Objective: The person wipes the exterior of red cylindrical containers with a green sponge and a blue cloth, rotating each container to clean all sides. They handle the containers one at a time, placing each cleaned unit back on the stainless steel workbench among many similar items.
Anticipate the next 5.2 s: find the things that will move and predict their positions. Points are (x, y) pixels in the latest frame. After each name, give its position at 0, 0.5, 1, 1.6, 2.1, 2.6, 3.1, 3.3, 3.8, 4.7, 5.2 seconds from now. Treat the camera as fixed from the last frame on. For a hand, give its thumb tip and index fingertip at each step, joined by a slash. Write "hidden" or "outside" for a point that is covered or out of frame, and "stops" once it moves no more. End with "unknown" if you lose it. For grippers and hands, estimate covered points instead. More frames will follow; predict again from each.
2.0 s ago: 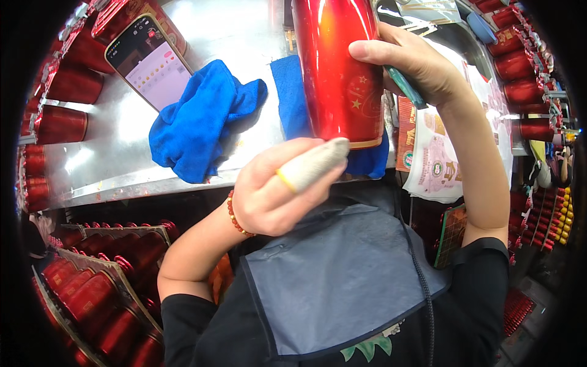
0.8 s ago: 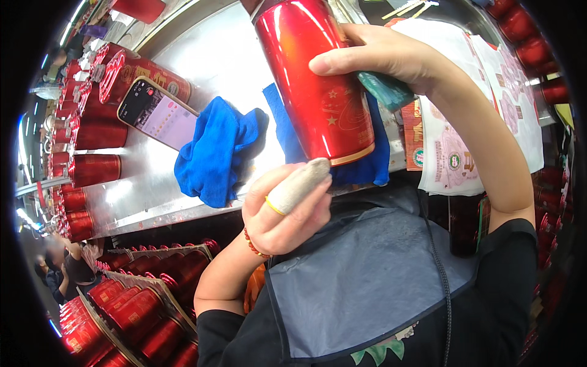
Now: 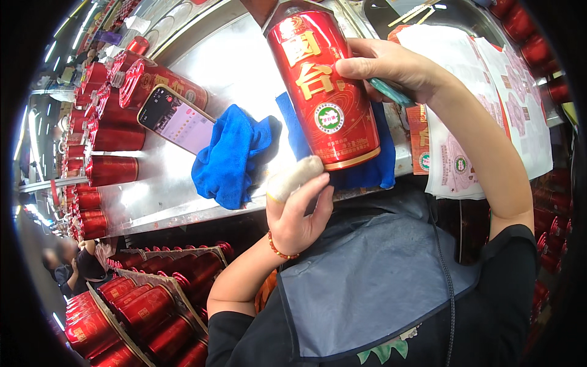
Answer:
red bottle with gold lettering and gold rim: (324, 87) (323, 88) (324, 87) (321, 88) (270, 87) (439, 220) (561, 267) (544, 257) (542, 265) hidden hidden
green scraper: (390, 92) (391, 95) (374, 74) (361, 84) (335, 55) (513, 244) (556, 277) (538, 265) (513, 286) hidden hidden
left hand: (325, 186)/(324, 173) (325, 188)/(334, 177) (327, 190)/(336, 177) (379, 190)/(384, 178) (247, 150)/(227, 106) (328, 250)/(319, 166) (337, 219)/(355, 206) (327, 220)/(341, 214) (243, 179)/(262, 174) (276, 218)/(280, 221) (276, 229)/(278, 230)
right hand: (332, 73)/(326, 64) (319, 77)/(330, 57) (304, 72)/(324, 41) (288, 70)/(324, 43) (306, 11)/(308, 50) (551, 177)/(518, 138) unknown

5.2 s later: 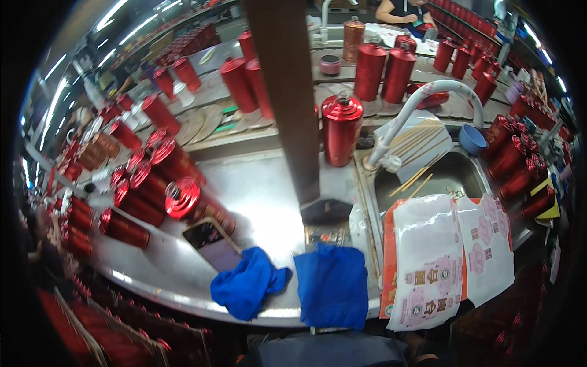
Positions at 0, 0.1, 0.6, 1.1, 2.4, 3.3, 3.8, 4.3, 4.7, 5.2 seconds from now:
green scraper: hidden hidden hidden hidden hidden (362, 354) (363, 350) (358, 349) (354, 357) (342, 353)
red bottle: (126, 136) (126, 136) (126, 136) (126, 136) (153, 79) (323, 294) (330, 295) (329, 294) (322, 299) (310, 291)
left hand: (255, 330)/(255, 331) (257, 334)/(257, 335) (262, 333)/(259, 330) (200, 346)/(211, 323) (144, 70)/(115, 68) (276, 264)/(327, 257) (291, 267)/(323, 271) (289, 265)/(321, 266) (304, 283)/(318, 261) (289, 271)/(318, 259)
right hand: (398, 338)/(402, 340) (398, 336)/(403, 337) (441, 330)/(444, 333) (420, 350)/(414, 346) (415, 331)/(409, 331) (334, 338)/(324, 302) (332, 331)/(327, 305) (328, 331)/(328, 301) (322, 337)/(321, 302) (313, 337)/(324, 299)

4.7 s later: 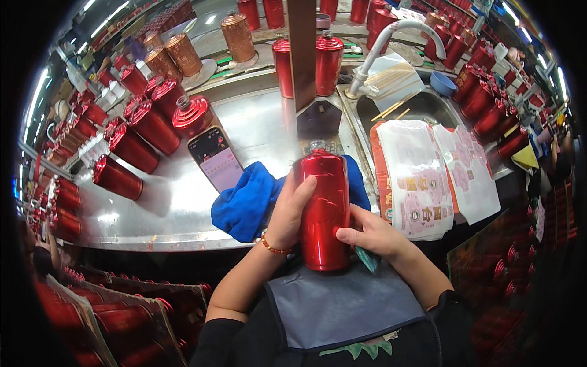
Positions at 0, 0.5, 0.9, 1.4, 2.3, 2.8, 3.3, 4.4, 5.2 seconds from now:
green scraper: (369, 260) (354, 262) (355, 261) (353, 258) (359, 258) (369, 223) (436, 190) (422, 116) (436, 183)
red bottle: (323, 211) (316, 208) (317, 206) (319, 205) (322, 201) (327, 173) (332, 162) stops
left hand: (309, 175)/(318, 162) (293, 171)/(316, 167) (293, 172)/(317, 168) (291, 170)/(315, 167) (307, 166)/(317, 158) (321, 137)/(324, 135) (303, 133)/(316, 134) (301, 137)/(312, 136) (307, 129)/(322, 135)
right hand: (334, 233)/(324, 208) (325, 236)/(326, 209) (325, 235)/(324, 210) (325, 232)/(322, 209) (334, 230)/(342, 191) (341, 197)/(346, 160) (416, 168)/(414, 158) (407, 103)/(413, 113) (411, 173)/(412, 161)

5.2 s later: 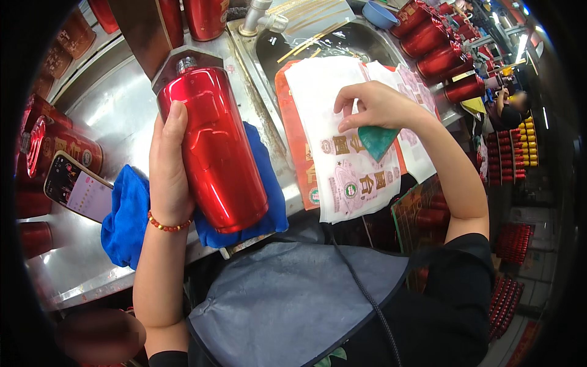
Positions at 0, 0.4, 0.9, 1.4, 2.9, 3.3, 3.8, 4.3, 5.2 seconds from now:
green scraper: (377, 140) (368, 127) (355, 93) (360, 80) (273, 138) (265, 143) (262, 148) (293, 141) (299, 221)
gold-lettered label decal: (349, 144) (357, 125) (352, 99) (347, 91) (215, 142) (211, 143) (210, 144) (219, 143) (214, 144)
left hand: (169, 105)/(200, 101) (171, 100)/(199, 95) (168, 101)/(199, 97) (170, 108)/(186, 99) (240, 179)/(183, 113) (236, 186)/(191, 112) (239, 186)/(188, 113) (199, 178)/(178, 134) (198, 177)/(188, 134)
right hand: (342, 130)/(342, 112) (335, 115)/(342, 92) (326, 79)/(338, 70) (330, 73)/(331, 57) (219, 106)/(218, 97) (212, 106)/(210, 96) (211, 110)/(206, 95) (245, 93)/(244, 66) (246, 199)/(242, 121)

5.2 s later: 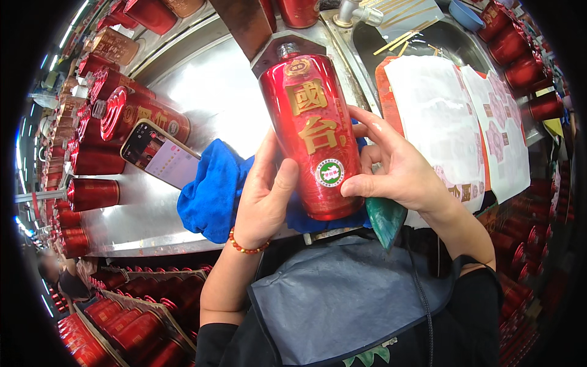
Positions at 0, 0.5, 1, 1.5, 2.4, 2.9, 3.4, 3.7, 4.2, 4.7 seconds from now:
green scraper: (386, 220) (387, 215) (386, 215) (389, 158) (381, 143) (385, 118) (381, 119) (381, 73) (347, 30) (327, 53)
gold-lettered label decal: (317, 131) (320, 132) (320, 134) (325, 134) (322, 136) (324, 135) (325, 136) (327, 136) stops
left hand: (296, 160)/(286, 117) (266, 117)/(263, 90) (284, 67)/(281, 64) (313, 102)/(271, 75) (302, 91)/(277, 71) (283, 79)/(279, 70) (293, 79)/(282, 69) (307, 80)/(289, 71) (310, 82)/(289, 71) (366, 198)/(264, 83)
right hand: (341, 190)/(343, 112) (341, 180)/(345, 111) (341, 184)/(343, 114) (339, 109)/(330, 91) (321, 94)/(315, 73) (319, 72)/(319, 69) (315, 76)/(315, 74) (343, 36)/(331, 49) (341, 35)/(330, 17) (331, 61)/(313, 46)

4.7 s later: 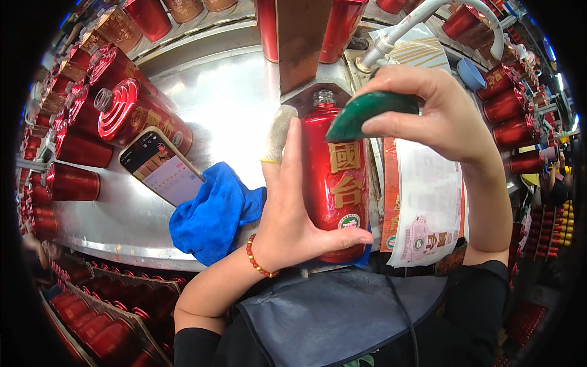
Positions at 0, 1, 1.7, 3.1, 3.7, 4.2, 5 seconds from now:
green scraper: (369, 114) (392, 160) (401, 181) (382, 260) (395, 199) (385, 219) (354, 275)
red bottle: (336, 182) (322, 181) (321, 179) (334, 175) (333, 175) (331, 174) (339, 187)
gold-lettered label decal: (349, 186) (323, 185) (319, 177) (341, 163) (339, 163) (334, 160) (365, 178)
left hand: (368, 244)/(295, 121) (329, 253)/(285, 166) (333, 246)/(288, 154) (312, 203)/(298, 152) (333, 238)/(291, 151) (327, 231)/(294, 150) (343, 240)/(309, 167)
right hand: (372, 124)/(357, 102) (387, 164)/(386, 153) (390, 194)/(386, 177) (353, 232)/(376, 230) (400, 203)/(397, 192) (400, 224)/(391, 216) (365, 277)/(348, 268)

